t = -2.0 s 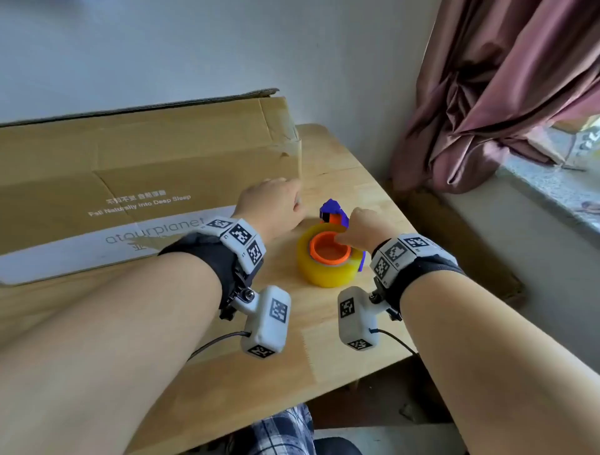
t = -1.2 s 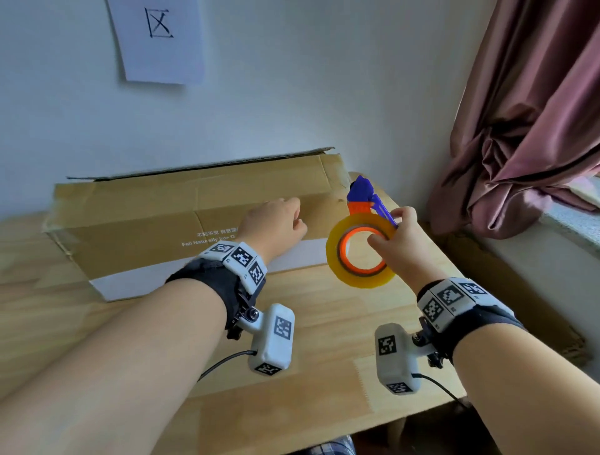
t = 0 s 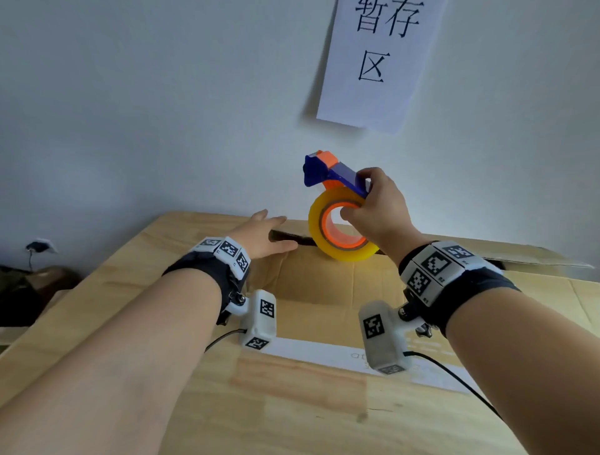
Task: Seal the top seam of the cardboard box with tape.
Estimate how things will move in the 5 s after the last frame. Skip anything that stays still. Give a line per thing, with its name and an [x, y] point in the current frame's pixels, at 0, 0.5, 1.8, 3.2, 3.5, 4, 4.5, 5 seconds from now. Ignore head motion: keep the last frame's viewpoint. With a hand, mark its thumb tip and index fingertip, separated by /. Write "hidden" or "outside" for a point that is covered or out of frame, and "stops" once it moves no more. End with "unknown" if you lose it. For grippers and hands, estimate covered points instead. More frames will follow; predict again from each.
purple and orange tape dispenser with yellow roll: [340, 212] [339, 231] [319, 284] [275, 273] [265, 263] [285, 207] [313, 289] [293, 301]
long cardboard box: [412, 300] [397, 294] [374, 369] stops
left hand: [296, 242]/[285, 215] [299, 266]/[286, 242] [255, 243]/[268, 271] [203, 217]/[202, 223] [219, 183]/[207, 195] [180, 128]/[168, 136] [195, 247]/[173, 248] [191, 282]/[169, 289]
right hand: [342, 210]/[355, 177] [338, 225]/[344, 198] [324, 289]/[314, 249] [267, 283]/[293, 249] [250, 266]/[268, 218] [270, 214]/[281, 128] [289, 270]/[258, 235] [272, 289]/[245, 270]

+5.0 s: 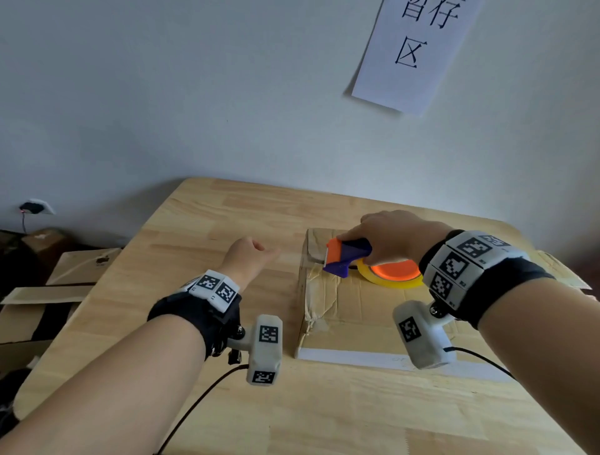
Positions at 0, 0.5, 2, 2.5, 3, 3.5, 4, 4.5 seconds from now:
purple and orange tape dispenser with yellow roll: [373, 260] [396, 247] [362, 263] [358, 266] [360, 265] [364, 226] [375, 222] [380, 222]
long cardboard box: [431, 298] [434, 293] [412, 294] [412, 294] [426, 292] [417, 256] [421, 259] [427, 257]
left hand: [279, 246]/[263, 252] [323, 270]/[311, 231] [288, 268]/[263, 276] [305, 274]/[286, 292] [327, 285]/[318, 271] [338, 244]/[329, 245] [337, 244]/[340, 214] [334, 243]/[334, 215]
right hand: [357, 251]/[329, 237] [379, 240]/[352, 214] [345, 257]/[320, 240] [337, 262]/[318, 245] [336, 261]/[323, 247] [347, 225]/[346, 207] [352, 217]/[351, 200] [356, 208]/[354, 200]

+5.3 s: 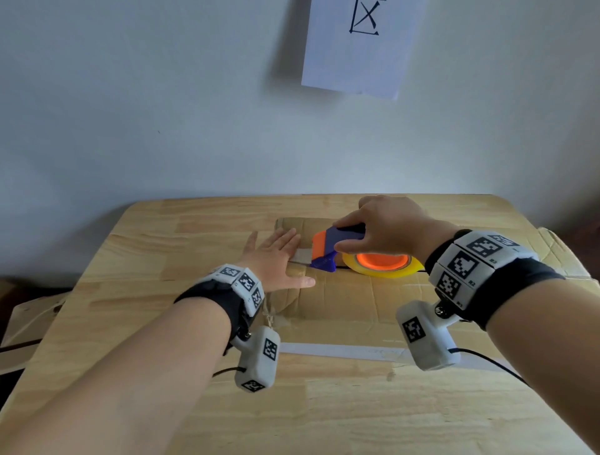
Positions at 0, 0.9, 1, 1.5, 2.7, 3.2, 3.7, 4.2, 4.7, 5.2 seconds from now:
purple and orange tape dispenser with yellow roll: [366, 253] [323, 244] [324, 241] [352, 248] [350, 250] [360, 247] [395, 252] [396, 258] [388, 256] [347, 244]
long cardboard box: [408, 286] [367, 276] [367, 277] [368, 281] [383, 280] [378, 278] [382, 282] [388, 291] [382, 288] [330, 280]
left hand: [315, 279]/[299, 234] [277, 278]/[261, 226] [276, 274]/[260, 227] [276, 268]/[258, 229] [309, 287]/[289, 234] [300, 280]/[294, 220] [307, 271]/[293, 223] [340, 292]/[320, 255] [341, 282]/[309, 246] [288, 276]/[262, 241]
right hand: [334, 241]/[331, 223] [287, 237]/[296, 223] [288, 236]/[298, 223] [323, 243]/[322, 231] [326, 251]/[334, 242] [330, 244]/[331, 232] [368, 249]/[364, 236] [370, 254]/[365, 238] [364, 252]/[364, 243] [322, 241]/[331, 232]

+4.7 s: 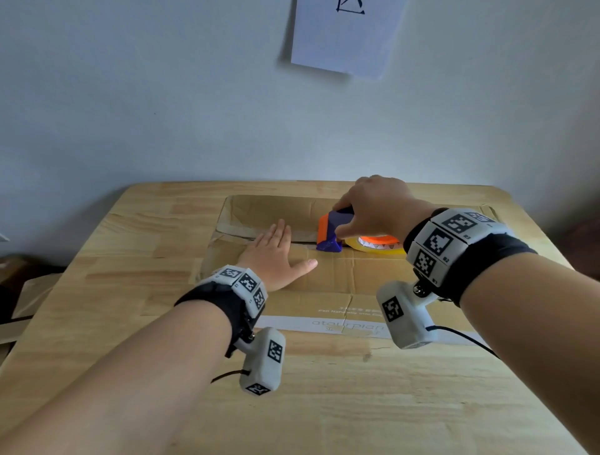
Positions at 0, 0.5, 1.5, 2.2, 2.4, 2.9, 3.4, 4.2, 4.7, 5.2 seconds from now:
purple and orange tape dispenser with yellow roll: [360, 235] [320, 222] [353, 219] [363, 227] [368, 223] [343, 218] [374, 220] [372, 220] [377, 221] [408, 216]
long cardboard box: [352, 265] [303, 257] [305, 257] [315, 258] [314, 256] [295, 252] [292, 253] [293, 247] stops
left hand: [315, 260]/[288, 226] [264, 252]/[244, 219] [266, 249]/[252, 220] [308, 261]/[299, 229] [315, 261]/[304, 226] [302, 249]/[286, 216] [300, 250]/[286, 218] [331, 256]/[307, 210] stops
right hand: [335, 230]/[338, 222] [294, 217]/[306, 211] [349, 208]/[313, 201] [359, 219]/[331, 209] [358, 218]/[336, 196] [311, 213]/[315, 195] [345, 214]/[344, 198] [341, 209]/[345, 190] [349, 211]/[349, 194] [375, 211]/[374, 196]

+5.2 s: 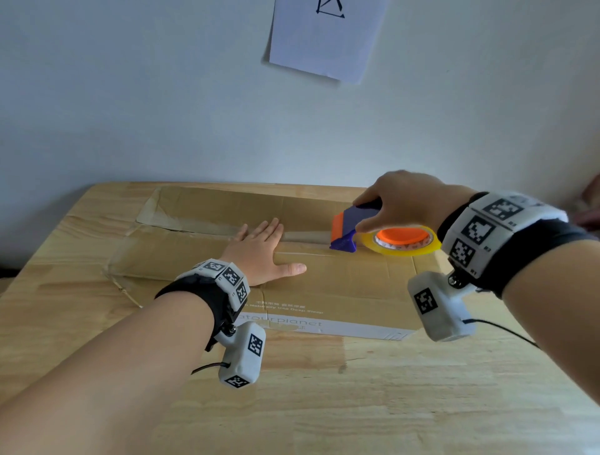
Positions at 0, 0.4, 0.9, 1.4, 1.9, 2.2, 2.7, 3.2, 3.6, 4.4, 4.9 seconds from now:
purple and orange tape dispenser with yellow roll: [384, 232] [387, 234] [360, 229] [335, 228] [365, 223] [364, 232] [365, 233] [364, 233] [399, 226] [390, 235] [321, 226]
long cardboard box: [269, 260] [270, 258] [252, 256] [238, 256] [238, 253] [239, 254] [241, 254] [239, 251] [237, 248] [240, 247] [184, 241]
left hand: [305, 267]/[283, 223] [340, 278]/[314, 230] [315, 277]/[292, 226] [294, 259]/[272, 224] [292, 260]/[273, 222] [294, 258]/[275, 222] [317, 266]/[295, 231] [312, 259]/[297, 223] [311, 258]/[297, 221] [341, 267]/[327, 230] [282, 251]/[268, 216]
right hand: [351, 226]/[351, 209] [361, 221]/[354, 202] [363, 232]/[342, 198] [326, 228]/[314, 200] [368, 214]/[339, 192] [361, 221]/[335, 202] [351, 227]/[337, 201] [338, 231]/[335, 204] [383, 222]/[362, 202] [372, 231]/[353, 208] [308, 218]/[299, 200]

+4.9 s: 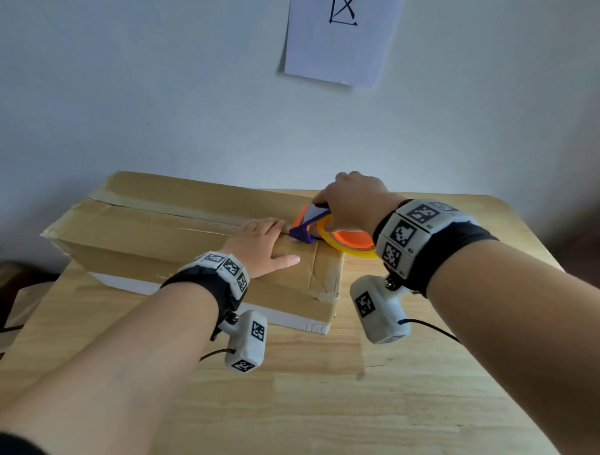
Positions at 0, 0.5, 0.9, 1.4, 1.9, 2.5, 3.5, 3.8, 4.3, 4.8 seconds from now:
purple and orange tape dispenser with yellow roll: [336, 230] [375, 224] [383, 234] [382, 240] [374, 242] [385, 239] [375, 265] [378, 275] [391, 296] [378, 288]
long cardboard box: [204, 246] [201, 243] [201, 244] [202, 243] [197, 241] [184, 233] [209, 222] [211, 220] [209, 218] [230, 221]
left hand: [298, 255]/[285, 221] [298, 252]/[286, 220] [298, 252]/[298, 227] [330, 258]/[318, 230] [287, 249]/[264, 215] [308, 260]/[290, 219] [314, 234]/[305, 210] [313, 234]/[305, 211] [312, 236]/[306, 211] [319, 250]/[316, 221]
right hand: [323, 222]/[314, 205] [358, 219]/[344, 203] [373, 227]/[357, 215] [368, 235]/[352, 208] [361, 235]/[346, 211] [377, 241]/[362, 209] [378, 278]/[374, 248] [378, 288]/[371, 252] [389, 293]/[381, 286] [380, 284]/[390, 276]

